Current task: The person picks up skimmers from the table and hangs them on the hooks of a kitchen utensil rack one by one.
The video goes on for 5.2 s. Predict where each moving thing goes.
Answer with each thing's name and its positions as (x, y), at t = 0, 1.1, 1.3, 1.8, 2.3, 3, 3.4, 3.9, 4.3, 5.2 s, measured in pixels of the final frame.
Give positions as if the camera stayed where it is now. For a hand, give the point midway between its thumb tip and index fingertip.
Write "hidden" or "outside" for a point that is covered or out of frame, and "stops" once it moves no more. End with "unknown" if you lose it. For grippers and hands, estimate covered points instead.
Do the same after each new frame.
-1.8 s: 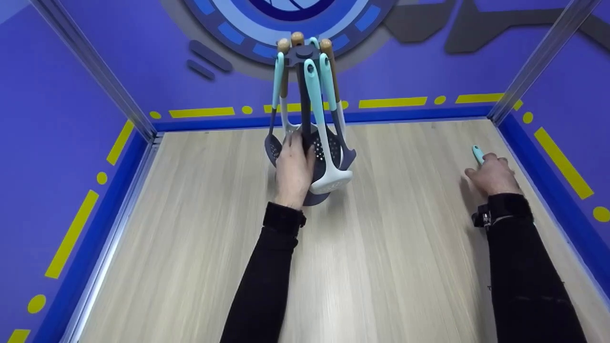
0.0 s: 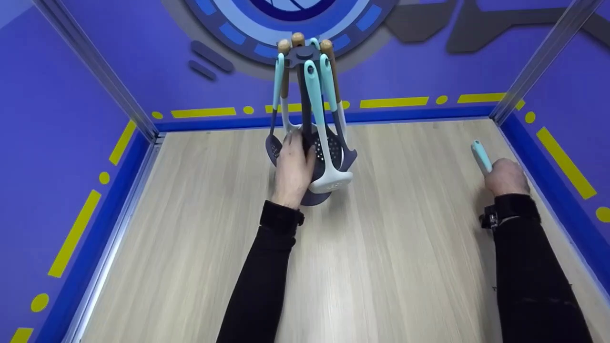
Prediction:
white skimmer with mint-green handle: (488, 171) (482, 143) (479, 140) (470, 131) (463, 128) (451, 127) (444, 128) (433, 131) (420, 135) (396, 147)
right hand: (497, 182) (488, 149) (484, 143) (475, 132) (468, 130) (454, 129) (447, 131) (435, 134) (421, 137) (400, 150)

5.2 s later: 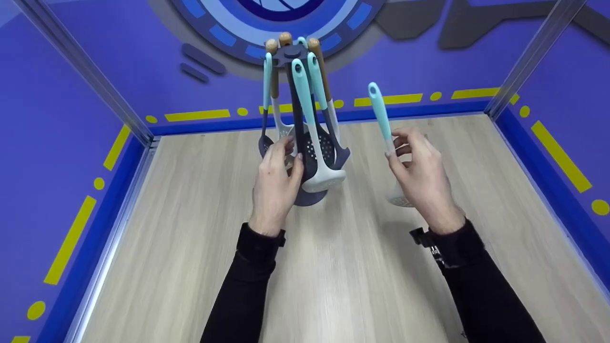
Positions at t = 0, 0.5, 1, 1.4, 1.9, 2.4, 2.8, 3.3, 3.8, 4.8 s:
white skimmer with mint-green handle: (389, 144) (378, 150) (365, 159) (355, 164) (346, 170) (338, 175) (334, 175) (331, 174) (322, 170) (305, 161)
left hand: (300, 150) (302, 154) (306, 158) (311, 160) (320, 164) (329, 165) (332, 165) (332, 165) (324, 163) (310, 153)
right hand: (392, 147) (382, 155) (368, 165) (358, 171) (349, 179) (342, 183) (337, 186) (335, 186) (335, 183) (352, 178)

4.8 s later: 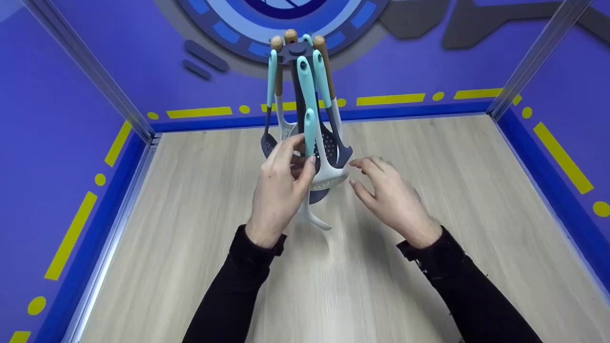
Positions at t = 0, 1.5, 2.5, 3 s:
white skimmer with mint-green handle: (309, 159) (279, 116) (284, 116) hidden
left hand: (314, 151) (283, 107) (288, 104) unknown
right hand: (354, 177) (383, 171) (387, 169) unknown

